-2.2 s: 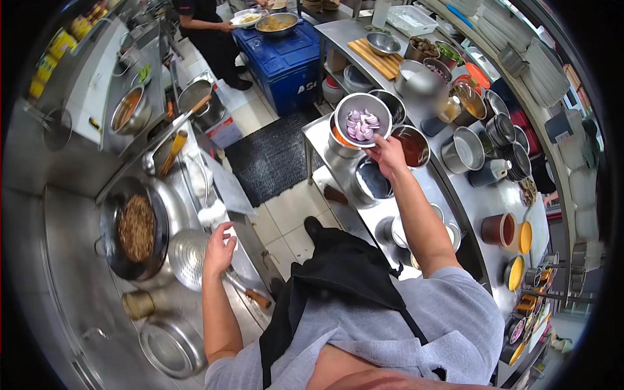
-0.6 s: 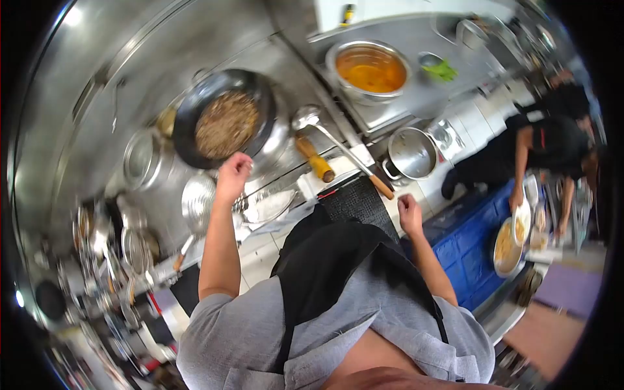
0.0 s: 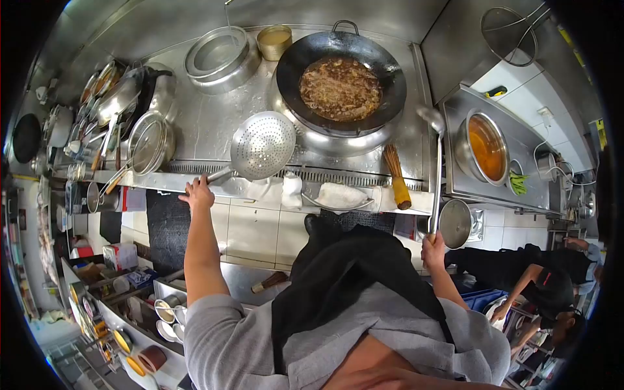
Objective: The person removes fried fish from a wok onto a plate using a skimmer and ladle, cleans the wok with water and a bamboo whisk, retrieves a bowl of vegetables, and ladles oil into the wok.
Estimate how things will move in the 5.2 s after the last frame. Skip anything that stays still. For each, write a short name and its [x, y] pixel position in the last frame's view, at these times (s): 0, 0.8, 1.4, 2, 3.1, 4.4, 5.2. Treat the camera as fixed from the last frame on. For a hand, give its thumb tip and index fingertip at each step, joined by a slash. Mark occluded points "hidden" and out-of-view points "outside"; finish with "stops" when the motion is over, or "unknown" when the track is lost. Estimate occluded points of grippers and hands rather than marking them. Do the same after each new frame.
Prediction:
perforated steel skimmer with wooden handle: [263, 145] [242, 150] [258, 138] [267, 137] [276, 140] [254, 144] [258, 138]
long steel ladle with wooden handle: [431, 119] [355, 72] [330, 84] [324, 88] [321, 89] [371, 62] [323, 77]
batch of small fried fish: [339, 89] [339, 89] [323, 97] [320, 101] [317, 103] [254, 145] [256, 139]
left hand: [207, 194]/[203, 177] [255, 223]/[250, 216] [263, 215]/[259, 207] [269, 214]/[266, 206] [276, 218]/[273, 210] [265, 205]/[265, 202] [271, 207]/[267, 205]
right hand: [425, 239]/[430, 235] [373, 173]/[386, 146] [370, 186]/[374, 157] [370, 197]/[374, 164] [366, 198]/[371, 164] [389, 154]/[399, 128] [340, 163]/[353, 138]

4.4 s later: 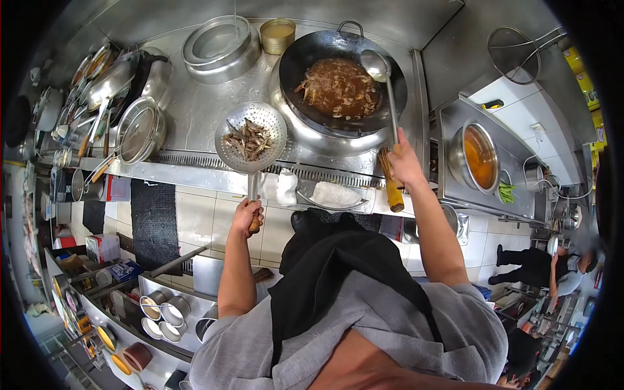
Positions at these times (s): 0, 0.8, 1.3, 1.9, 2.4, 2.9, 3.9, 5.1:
perforated steel skimmer with wooden handle: [251, 137] [256, 132] [262, 128] [266, 131] [258, 128] [254, 136] stops
long steel ladle with wooden handle: [375, 65] [328, 75] [312, 78] [309, 81] [296, 69] [377, 73] [413, 138] [413, 138]
left hand: [260, 202]/[260, 198] [267, 204]/[263, 202] [268, 202]/[263, 199] [270, 205]/[265, 203] [264, 203]/[260, 200] [261, 204]/[258, 201] [229, 203]/[218, 196] [108, 185]/[104, 182]
right hand: [391, 157]/[401, 133] [346, 163]/[358, 139] [339, 187]/[350, 154] [335, 197]/[347, 163] [355, 208]/[358, 165] [388, 167]/[401, 141] [404, 231]/[415, 210] [297, 208]/[300, 201]

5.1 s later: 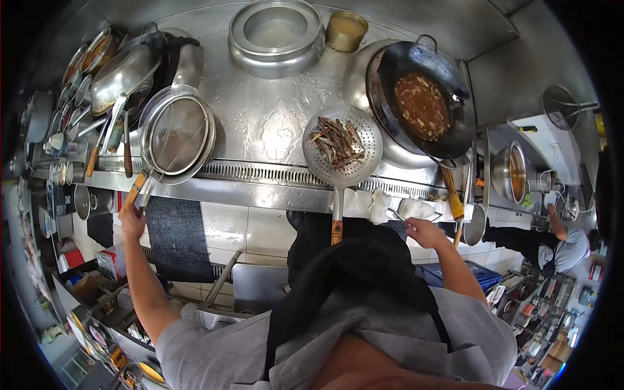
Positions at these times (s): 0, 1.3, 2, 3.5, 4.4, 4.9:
perforated steel skimmer with wooden handle: [342, 145] [342, 145] [348, 147] [333, 137] [342, 138] [342, 138]
fine mesh strainer with wire handle: [176, 134] [482, 116] [455, 100] [283, 71] [175, 135] [176, 132]
left hand: [141, 214]/[135, 210] [353, 248]/[348, 238] [338, 236]/[326, 228] [305, 209]/[296, 195] [232, 247]/[231, 243] [293, 206]/[282, 190]
right hand: [408, 233]/[406, 224] [494, 180]/[497, 159] [470, 173]/[467, 154] [384, 167]/[376, 139] [242, 201]/[234, 183] [324, 221]/[307, 215]

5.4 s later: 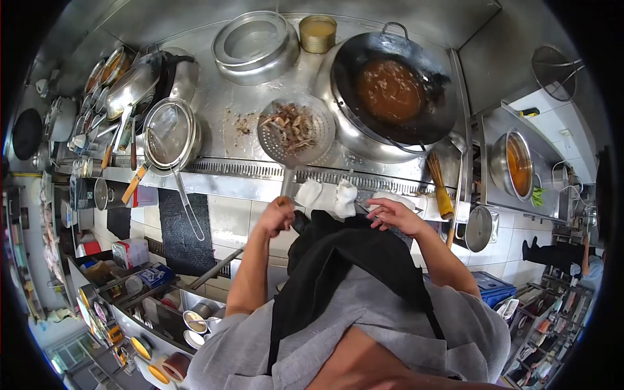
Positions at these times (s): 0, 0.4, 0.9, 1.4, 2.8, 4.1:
perforated steel skimmer with wooden handle: [295, 130] [307, 121] [320, 125] hidden hidden [338, 150]
batch of small fried fish: [291, 126] [300, 122] [318, 126] hidden hidden [337, 155]
left hand: [293, 209]/[291, 202] [312, 204]/[308, 199] [325, 163]/[315, 147] [466, 224]/[476, 216] [501, 323]/[503, 323] [316, 234]/[307, 226]
right hand: [380, 216]/[369, 202] [439, 228]/[428, 211] [456, 254]/[454, 237] [476, 337]/[482, 333] outside [451, 302]/[450, 299]

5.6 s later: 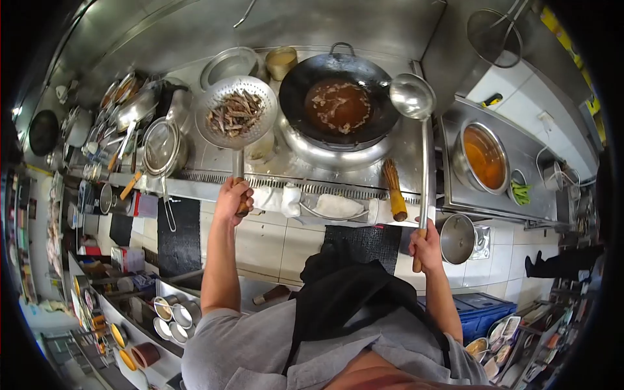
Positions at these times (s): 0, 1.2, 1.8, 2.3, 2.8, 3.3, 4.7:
perforated steel skimmer with wooden handle: [236, 112] [476, 339] [454, 347] [449, 353] [450, 354] [452, 356] [428, 119]
long steel ladle with wooden handle: [412, 96] [472, 377] [443, 376] [447, 381] [458, 371] [464, 378] [521, 160]
batch of small fried fish: [234, 113] [485, 361] [464, 365] [459, 371] [448, 385] [448, 385] hidden
left hand: [248, 182]/[244, 183] [453, 347]/[454, 343] [435, 355]/[437, 352] [431, 362]/[437, 354] [431, 365]/[437, 359] [436, 366]/[441, 358] [415, 273]/[410, 238]
right hand: [413, 236]/[416, 220] outside [400, 385]/[406, 388] [402, 389]/outside outside outside [497, 326]/[507, 290]

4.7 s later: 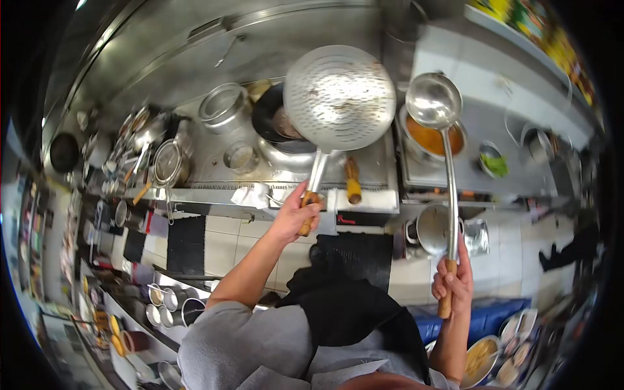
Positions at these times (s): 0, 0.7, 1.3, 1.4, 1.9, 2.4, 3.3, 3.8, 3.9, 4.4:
perforated steel skimmer with wooden handle: [339, 97] [231, 152] [235, 145] [235, 145] [235, 145] [235, 145] [235, 145] [235, 145] [235, 145] hidden
long steel ladle with wooden handle: [434, 99] [261, 67] [312, 49] [327, 52] [367, 86] [349, 65] [157, 132] [108, 180] [106, 185] [95, 217]
large black wok: [276, 115] [276, 115] [276, 115] [276, 115] [291, 103] [287, 103] [148, 177] [111, 219] [110, 223] [101, 237]
small folded white cloth: [259, 196] [259, 196] [253, 190] [233, 179] [288, 146] [284, 151] [167, 210] [130, 240] [129, 243] [120, 250]
left hand: [320, 209]/[318, 182] [229, 187]/[229, 186] [252, 192]/[247, 184] [232, 177]/[229, 171] [283, 134]/[291, 140] [287, 146]/[286, 144] [166, 204]/[165, 204] [129, 237]/[127, 238] [127, 240]/[126, 240] [117, 248]/[117, 248]
right hand: [447, 274]/[461, 235] [292, 113]/[301, 105] [342, 112]/[351, 100] [356, 122]/[364, 108] [385, 156]/[392, 141] [378, 145]/[386, 131] [234, 159]/[226, 144] [158, 184]/[151, 173] [151, 184]/[146, 175] [123, 190]/[115, 191]

